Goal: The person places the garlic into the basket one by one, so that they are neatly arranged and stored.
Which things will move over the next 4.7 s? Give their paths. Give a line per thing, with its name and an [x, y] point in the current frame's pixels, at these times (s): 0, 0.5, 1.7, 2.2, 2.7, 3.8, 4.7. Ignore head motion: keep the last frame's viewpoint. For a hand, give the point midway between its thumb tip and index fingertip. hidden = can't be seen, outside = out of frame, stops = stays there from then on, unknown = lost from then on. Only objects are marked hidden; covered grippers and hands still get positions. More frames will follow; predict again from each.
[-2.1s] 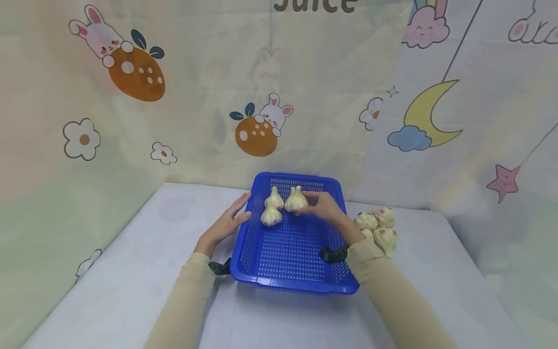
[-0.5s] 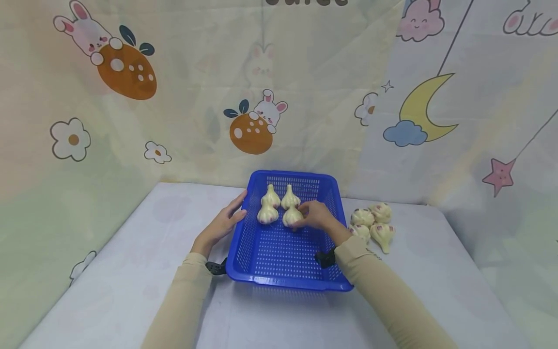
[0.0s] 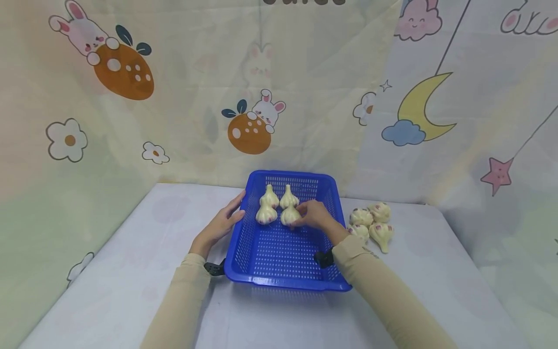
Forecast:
right hand: [295, 219] [296, 219] [296, 221] [298, 223] [302, 203] [388, 225] [395, 238]

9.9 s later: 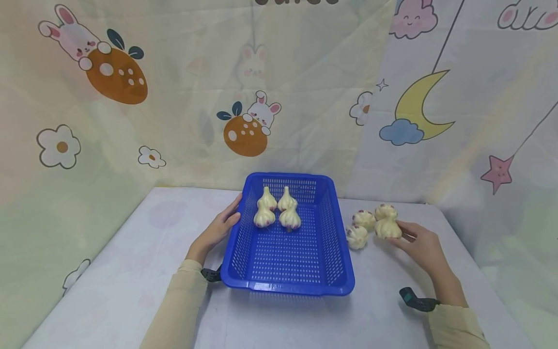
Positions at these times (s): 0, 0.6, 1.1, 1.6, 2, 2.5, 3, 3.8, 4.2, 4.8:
white garlic bulb: [388, 228] [384, 223] [380, 220] [373, 217] [368, 216] [358, 218] [339, 218] [308, 207] [290, 202] [275, 220]
right hand: [397, 233] [393, 228] [387, 224] [381, 222] [376, 221] [367, 222] [347, 221] [314, 208] [295, 203] [278, 221]

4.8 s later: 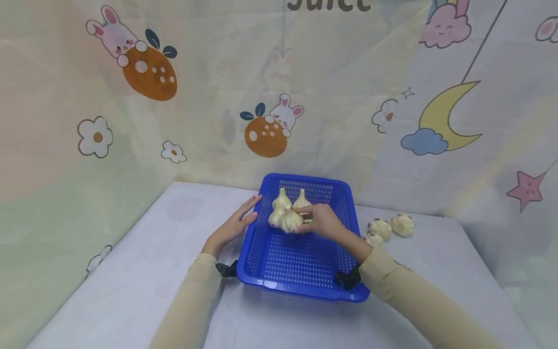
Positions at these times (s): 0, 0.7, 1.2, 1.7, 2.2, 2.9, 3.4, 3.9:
white garlic bulb: [291, 221] [286, 239] [284, 240] [282, 237] [276, 235] stops
right hand: [294, 222] [290, 240] [289, 242] [287, 239] [281, 236] [283, 240] [283, 240] [284, 235]

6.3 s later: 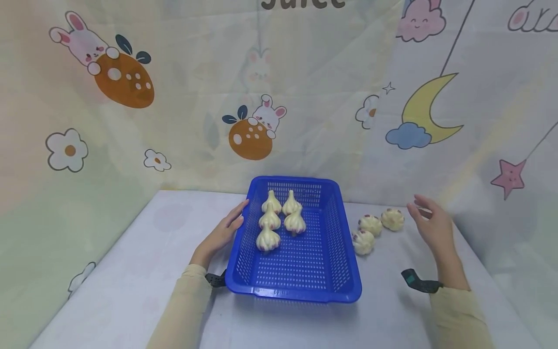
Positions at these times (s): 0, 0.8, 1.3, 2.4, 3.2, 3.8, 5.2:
right hand: [417, 200] [406, 210] [402, 213] [403, 222] [406, 228] stops

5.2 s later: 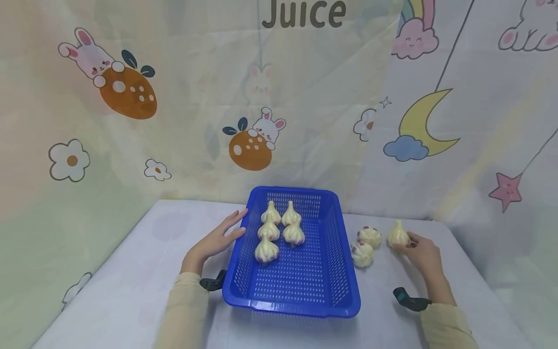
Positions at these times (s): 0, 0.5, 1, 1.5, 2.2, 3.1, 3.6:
white garlic bulb: [398, 237] [398, 237] [400, 236] [400, 232] [397, 228] [391, 223] [389, 221]
right hand: [406, 241] [407, 242] [409, 241] [409, 237] [405, 232] [399, 226] [396, 225]

